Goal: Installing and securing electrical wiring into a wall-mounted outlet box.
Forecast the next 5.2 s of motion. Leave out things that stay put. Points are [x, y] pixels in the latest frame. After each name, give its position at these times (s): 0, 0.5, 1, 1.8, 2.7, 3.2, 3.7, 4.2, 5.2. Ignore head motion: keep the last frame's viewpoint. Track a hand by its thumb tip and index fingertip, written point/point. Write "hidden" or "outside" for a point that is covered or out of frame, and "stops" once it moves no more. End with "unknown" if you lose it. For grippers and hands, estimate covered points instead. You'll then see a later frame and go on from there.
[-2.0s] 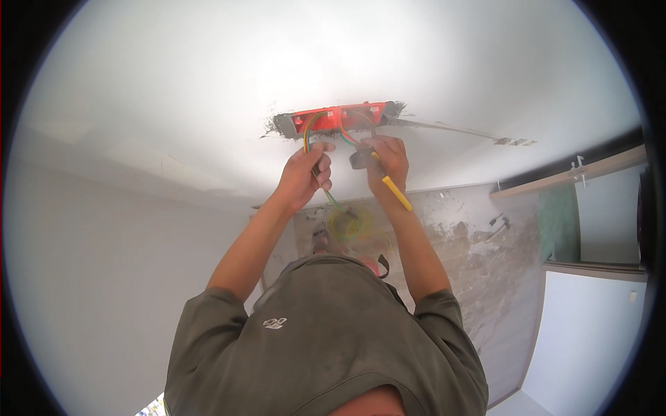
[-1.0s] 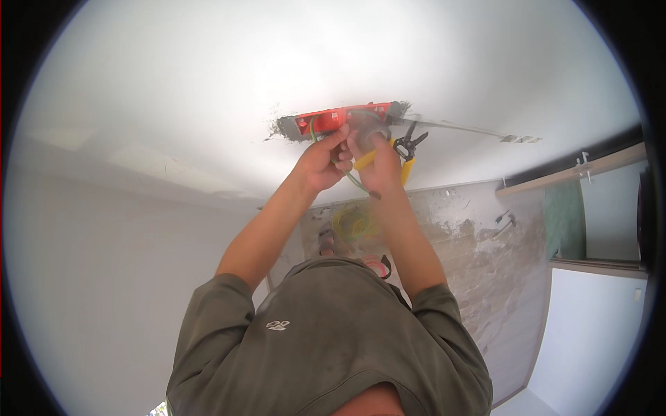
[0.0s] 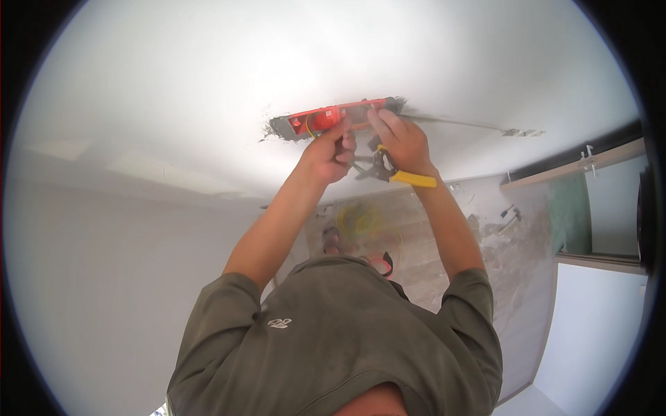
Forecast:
yellow-handled wire stripper: [384, 167] [377, 147] [366, 134] [386, 176] [356, 175] [329, 152] [353, 175] [333, 154] [348, 148]
black electrical tape roll: [376, 145] [363, 139] [351, 131] [374, 158] hidden hidden [352, 153] [337, 143] [351, 137]
wire bundle with taped tip: [339, 154] [343, 154] [336, 163] [347, 123] [334, 123] [291, 154] [291, 150] [286, 154] [292, 157]
left hand: [347, 118]/[345, 125] [343, 116]/[348, 119] [345, 145]/[345, 124] [345, 122]/[341, 131] [331, 124]/[348, 111] [295, 145]/[308, 145] [297, 144]/[307, 139] [291, 150]/[300, 143] [297, 149]/[306, 147]
right hand: [379, 134]/[371, 114] [367, 130]/[368, 116] [359, 126]/[363, 115] [381, 150]/[379, 131] [357, 144]/[357, 117] [344, 135]/[344, 117] [353, 147]/[353, 123] [337, 137]/[354, 107] [355, 135]/[360, 104]

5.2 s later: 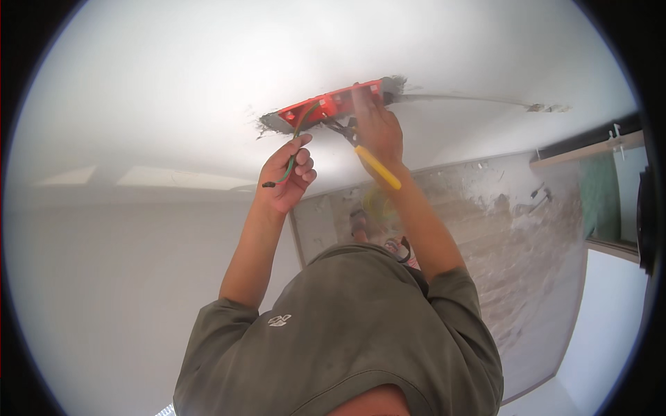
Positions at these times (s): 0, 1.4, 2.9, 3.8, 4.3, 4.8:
yellow-handled wire stripper: [352, 136] [433, 207] [334, 142] [383, 139] [372, 181] [374, 146]
black electrical tape roll: [353, 124] [408, 184] [301, 150] [343, 152] [364, 174] [347, 153]
wire bundle with taped tip: [293, 151] [331, 145] [314, 124] [325, 155] [330, 132] [333, 117]
left hand: [296, 143]/[308, 139] [326, 138]/[331, 135] [330, 156]/[329, 145] [325, 156]/[332, 150] [321, 125]/[326, 122] [332, 124]/[345, 128]
right hand: [359, 121]/[358, 88] [413, 173]/[408, 154] [307, 149]/[299, 122] [342, 146]/[335, 130] [375, 160]/[362, 140] [352, 150]/[348, 140]

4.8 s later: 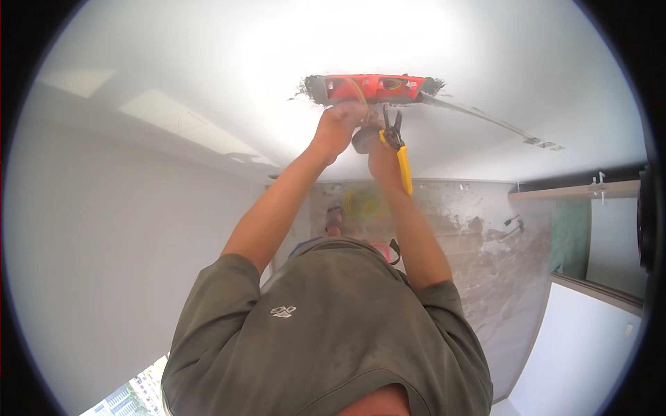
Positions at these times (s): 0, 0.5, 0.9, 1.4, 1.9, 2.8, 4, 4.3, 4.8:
yellow-handled wire stripper: [393, 138] [395, 133] [373, 166] [352, 138] [350, 152] [360, 122] [438, 291] [412, 303] [433, 260]
black electrical tape roll: [366, 139] [359, 143] [362, 147] [337, 119] hidden hidden [424, 291] [424, 285] [424, 272]
wire bundle with taped tip: [363, 102] [356, 97] [356, 93] [355, 93] [352, 95] [343, 93] [346, 80] stops
left hand: [362, 108]/[371, 115] [354, 101]/[360, 110] [344, 92]/[352, 93] [339, 104]/[349, 104] [334, 93]/[357, 93] [333, 120]/[335, 90] [343, 123]/[336, 96] [335, 210]/[338, 196] [296, 284]/[296, 280]
right hand: [372, 138]/[370, 127] [365, 137]/[360, 133] [363, 131]/[363, 114] [351, 121]/[347, 104] [347, 122]/[338, 110] [350, 103]/[357, 88] [415, 284]/[420, 283] [396, 308]/[398, 309] [423, 272]/[426, 273]

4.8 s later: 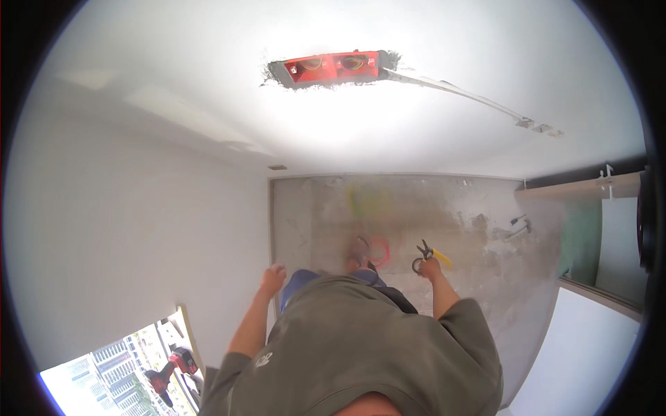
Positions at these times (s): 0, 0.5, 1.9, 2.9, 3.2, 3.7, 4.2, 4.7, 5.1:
yellow-handled wire stripper: [429, 254] [381, 224] [442, 299] [411, 280] [366, 333] [322, 359] [278, 396] [249, 415] outside
black electrical tape roll: [419, 266] [378, 246] [447, 321] [399, 345] [382, 352] [337, 383] outside outside outside
left hand: [284, 271]/[285, 268] [288, 327]/[287, 322] [358, 388]/[357, 387] [396, 408]/[396, 405] [387, 413]/[388, 410] [405, 412]/[404, 410] outside outside outside
right hand: [418, 266]/[421, 267] [379, 247]/[383, 240] [447, 320]/[447, 315] [426, 305]/[419, 297] [383, 353]/[378, 346] [337, 383]/[331, 377] outside outside outside

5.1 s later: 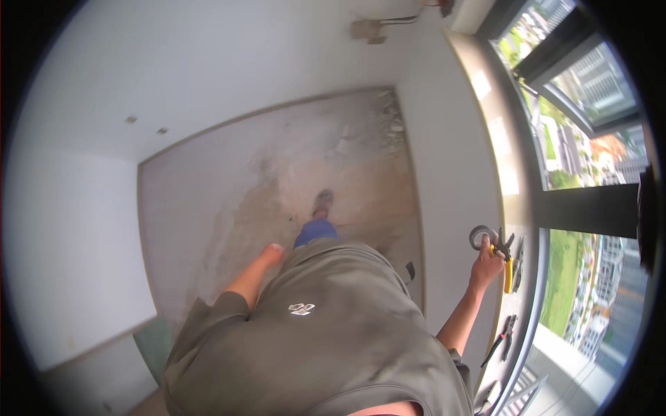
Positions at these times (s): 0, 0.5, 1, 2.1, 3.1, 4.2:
yellow-handled wire stripper: [503, 250] [503, 207] [516, 136] [488, 87] [487, 81] [487, 81]
black electrical tape roll: [482, 238] [476, 188] [497, 125] [471, 67] stops
left hand: [280, 255]/[280, 255] [270, 175]/[274, 175] [285, 159]/[286, 161] [287, 141]/[287, 142] [306, 118]/[307, 119] [315, 193]/[315, 191]
right hand: [486, 236]/[491, 233] [486, 194]/[494, 198] [500, 133]/[508, 141] [479, 89]/[487, 99] [443, 372]/[445, 377] outside

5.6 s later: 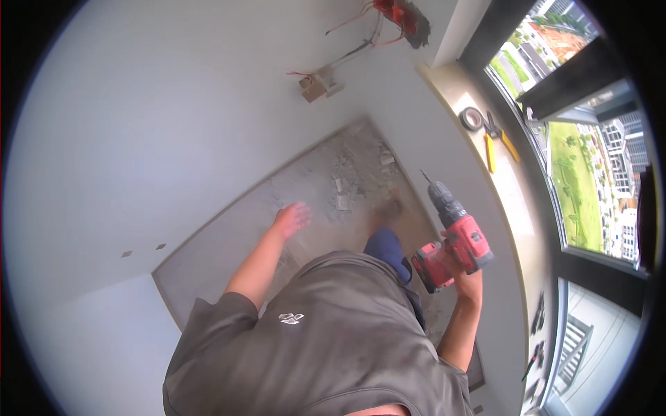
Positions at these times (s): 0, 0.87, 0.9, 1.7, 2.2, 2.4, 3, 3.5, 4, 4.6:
red cordless drill: [458, 241] [392, 162] [389, 159] [323, 111] [320, 104] [319, 102] [322, 102] [318, 105] [321, 108] [358, 133]
wired wall socket: [312, 89] [319, 97] [318, 97] [303, 99] stops
left hand: [299, 203]/[302, 204] [297, 106]/[319, 100] [299, 104]/[321, 97] [296, 100]/[302, 100] [297, 104]/[307, 99] [297, 102]/[308, 97] [298, 102]/[307, 97] [297, 102]/[305, 97] [295, 103]/[304, 99] [300, 103]/[308, 105]
right hand: [440, 256]/[447, 236] [384, 182]/[389, 173] [380, 179]/[385, 170] [321, 130]/[324, 123] [320, 123]/[325, 118] [320, 121]/[324, 115] [318, 121]/[323, 115] [317, 124]/[321, 121] [320, 127]/[322, 123] [353, 153]/[355, 151]

